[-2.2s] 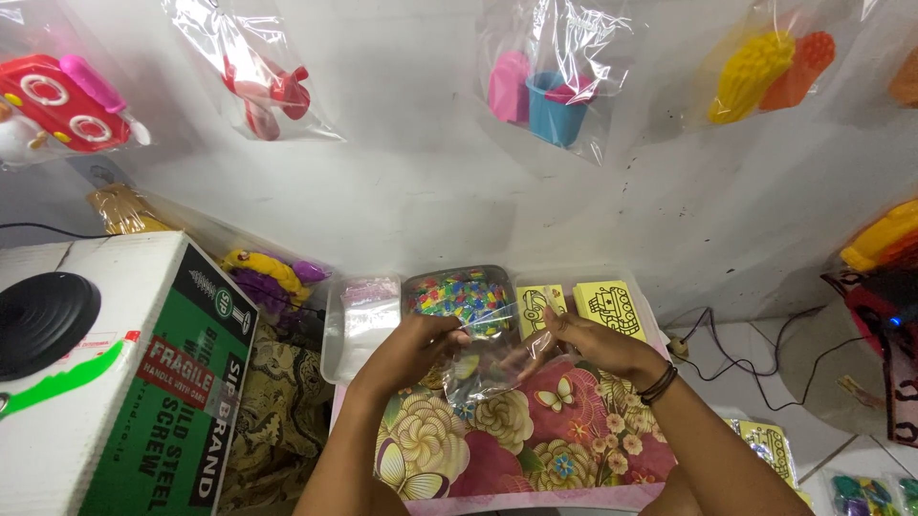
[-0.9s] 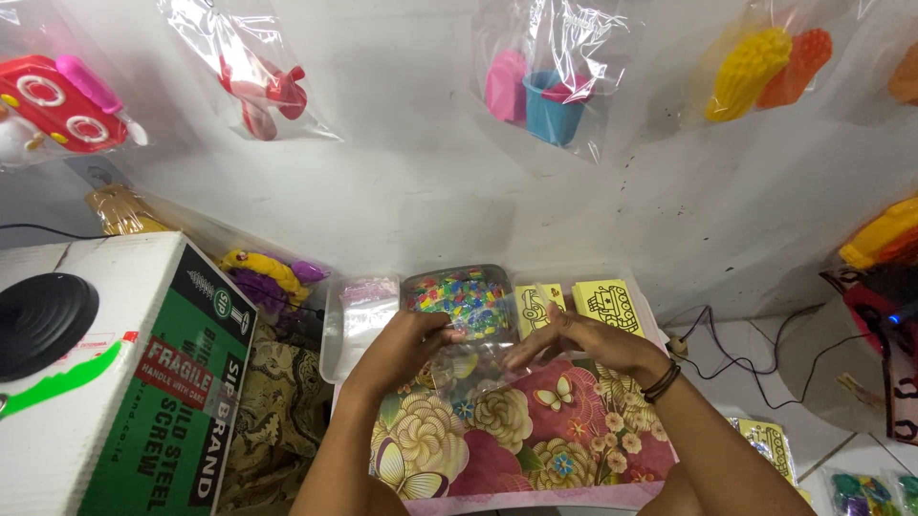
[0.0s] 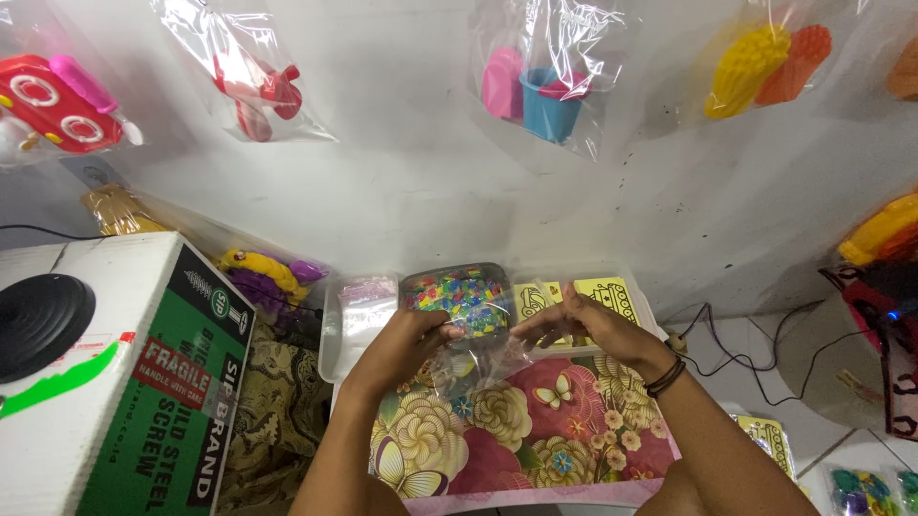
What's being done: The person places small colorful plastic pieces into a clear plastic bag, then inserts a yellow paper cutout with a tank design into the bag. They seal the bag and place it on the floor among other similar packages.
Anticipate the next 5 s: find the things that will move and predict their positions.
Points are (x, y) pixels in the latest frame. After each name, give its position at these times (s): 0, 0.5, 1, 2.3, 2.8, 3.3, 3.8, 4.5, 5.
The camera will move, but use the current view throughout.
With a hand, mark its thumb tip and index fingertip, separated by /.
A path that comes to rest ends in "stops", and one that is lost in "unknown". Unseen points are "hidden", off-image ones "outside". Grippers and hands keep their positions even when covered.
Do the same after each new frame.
yellow tank picture card: (608, 301) (608, 301) (608, 301) (605, 310) (571, 265) (562, 280) (575, 296) (572, 313) (569, 321)
right hand: (568, 277)/(517, 325) (575, 271)/(523, 310) (595, 270)/(579, 274) (596, 301)/(604, 294) (602, 282)/(582, 258) (586, 281)/(594, 240) (590, 275)/(591, 253) (580, 285)/(576, 264) (574, 293)/(569, 273)

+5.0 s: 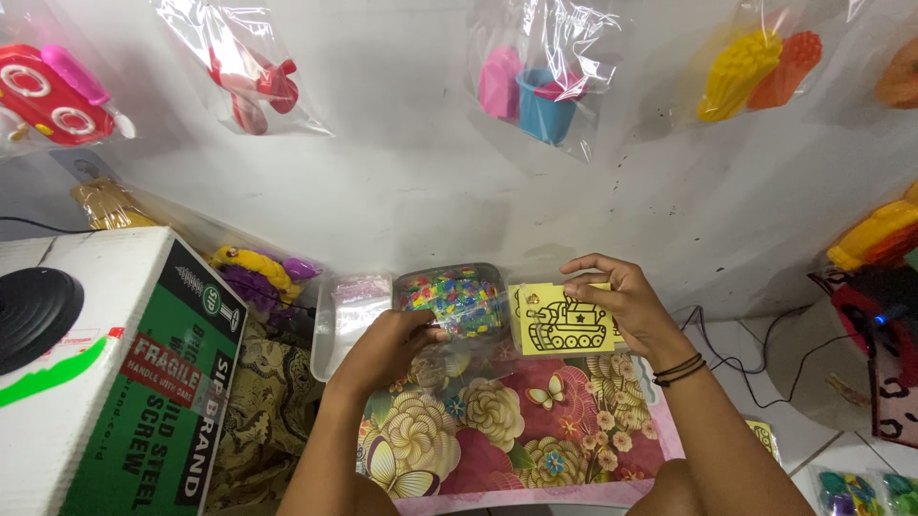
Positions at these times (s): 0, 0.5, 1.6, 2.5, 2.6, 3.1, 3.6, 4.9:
clear plastic bag: (470, 348) (468, 357) (466, 364) stops
yellow tank picture card: (567, 320) (551, 317) (547, 338) (524, 332) (523, 331) (521, 333) (542, 316) (528, 327)
left hand: (442, 335)/(433, 341) (445, 334)/(435, 343) (460, 339)/(455, 346) (460, 335)/(455, 341) stops
right hand: (571, 293)/(566, 272) (567, 293)/(563, 273) (545, 305)/(538, 291) (546, 305)/(536, 265) (547, 304)/(535, 264) (533, 314)/(530, 271) (556, 292)/(555, 257) (544, 296)/(543, 264)

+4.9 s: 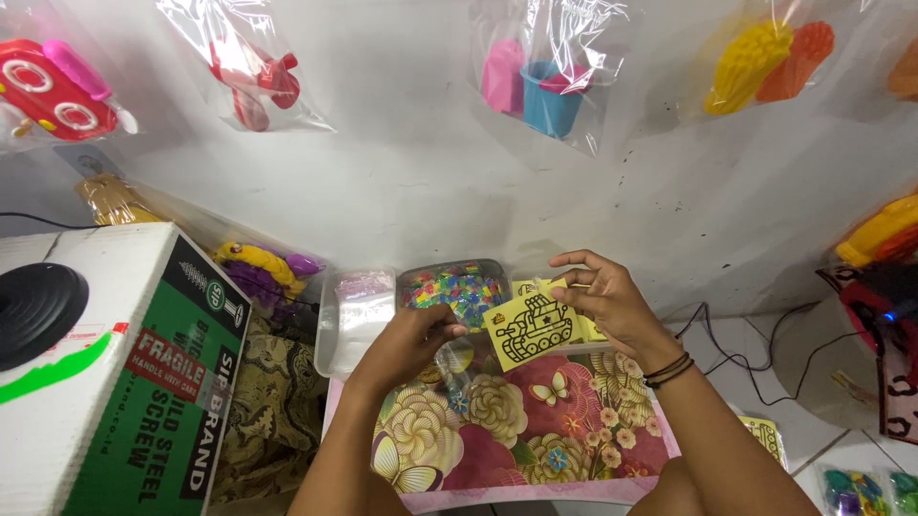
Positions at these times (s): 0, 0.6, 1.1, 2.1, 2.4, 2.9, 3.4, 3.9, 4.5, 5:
clear plastic bag: (465, 365) (467, 363) (469, 359) (488, 344) (489, 336) (492, 337) (494, 337) (499, 338) (505, 338) (508, 339)
yellow tank picture card: (532, 325) (527, 317) (531, 319) (506, 327) (506, 319) (505, 324) (504, 327) (506, 333) (510, 334) (515, 336)
left hand: (460, 328)/(452, 338) (461, 329)/(454, 338) (462, 331)/(456, 336) (468, 338)/(468, 338) (471, 334)/(467, 336) (473, 333)/(468, 338) (479, 329)/(476, 327) (489, 330)/(483, 331) (493, 335)/(489, 336) (491, 333)/(490, 334)
right hand: (548, 293)/(547, 261) (548, 286)/(546, 257) (549, 283)/(543, 252) (560, 272)/(556, 277) (540, 292)/(535, 277) (534, 309)/(530, 286) stops

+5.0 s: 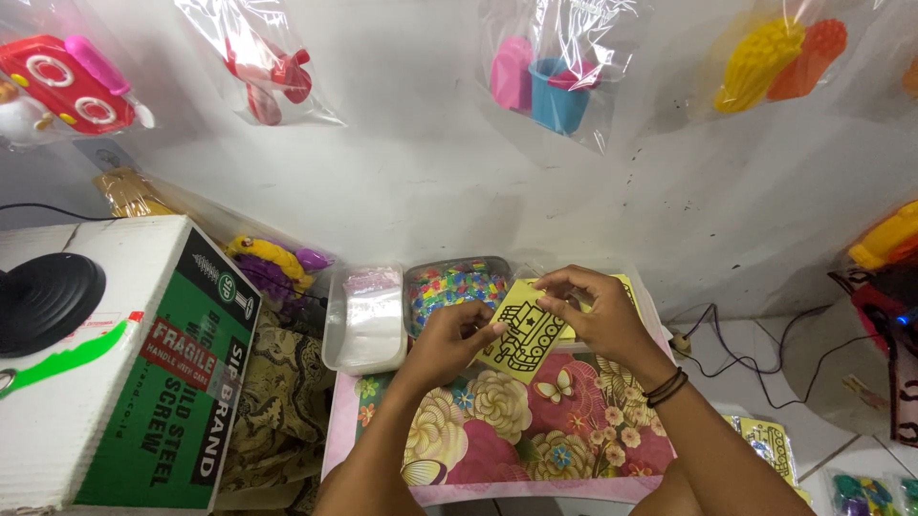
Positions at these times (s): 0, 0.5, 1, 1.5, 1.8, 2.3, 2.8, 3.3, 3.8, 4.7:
clear plastic bag: (515, 335) (512, 342) (506, 350) (492, 347) (489, 346) (494, 338) (494, 304) (469, 309) (431, 305) (394, 314)
yellow tank picture card: (522, 333) (516, 343) (504, 356) (480, 355) (479, 355) (490, 344) (488, 305) (457, 310) (410, 310) (376, 321)
left hand: (499, 329)/(497, 330) (498, 326)/(496, 330) (498, 330)/(493, 333) (476, 331)/(477, 325) (476, 331)/(477, 327) (483, 320)/(488, 316) (467, 313)/(469, 309) (436, 312)/(442, 302) (390, 315)/(395, 298) (356, 323)/(367, 313)
right hand: (542, 302)/(535, 288) (543, 308)/(535, 300) (534, 320)/(526, 318) (539, 305)/(532, 319) (521, 322)/(513, 325) (525, 328)/(517, 307) (531, 301)/(530, 282) (526, 290)/(518, 293) (529, 284)/(524, 289) (433, 394)/(427, 360)

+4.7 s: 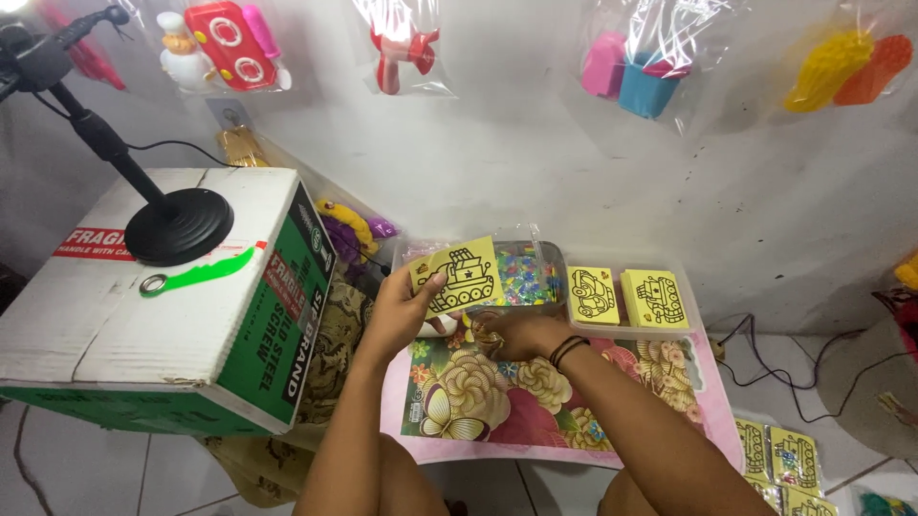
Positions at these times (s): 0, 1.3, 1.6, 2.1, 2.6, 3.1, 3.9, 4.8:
clear plastic bag: (472, 274) (469, 280) (469, 279) (465, 277) (459, 274) (489, 276) (579, 265) (584, 291)
yellow tank picture card: (455, 278) (452, 284) (451, 283) (447, 280) (443, 277) (471, 278) (567, 265) (568, 293)
left hand: (440, 277)/(446, 271) (438, 280)/(445, 272) (439, 281)/(444, 273) (433, 282)/(438, 272) (428, 279)/(434, 270) (456, 277)/(460, 271) (549, 259)/(550, 254) (543, 284)/(548, 282)
right hand: (489, 356)/(483, 329) (488, 334)/(488, 336) (487, 323)/(491, 322) (524, 322)/(524, 315) (563, 353)/(543, 336) (576, 353)/(566, 346) (601, 356)/(596, 345) (579, 350)/(571, 340)

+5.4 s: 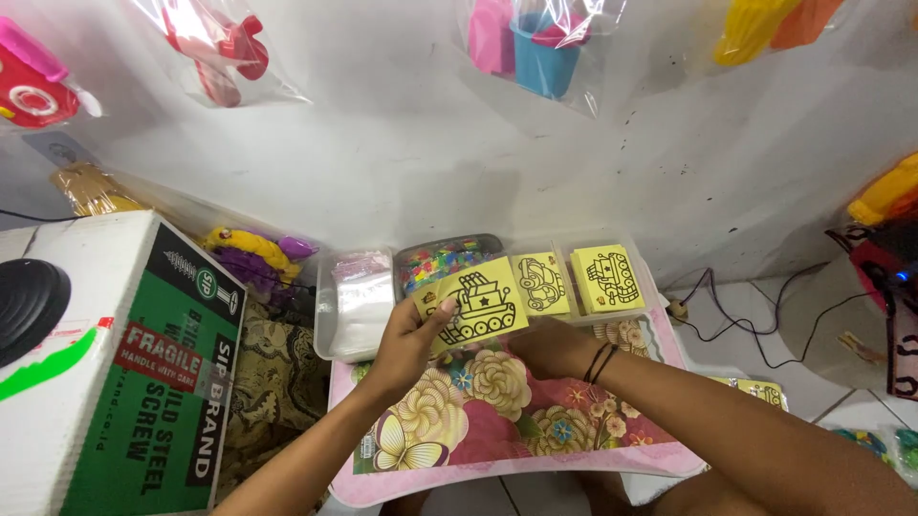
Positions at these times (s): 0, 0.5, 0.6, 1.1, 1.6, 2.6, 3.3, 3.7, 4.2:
right hand: (535, 359)/(533, 356) (532, 357)/(526, 355) (531, 365)/(524, 360) (535, 378)/(535, 375) (540, 378)/(535, 372) (524, 371)/(523, 368) (519, 375)/(523, 372) (526, 374)/(525, 371) (537, 368)/(533, 365)

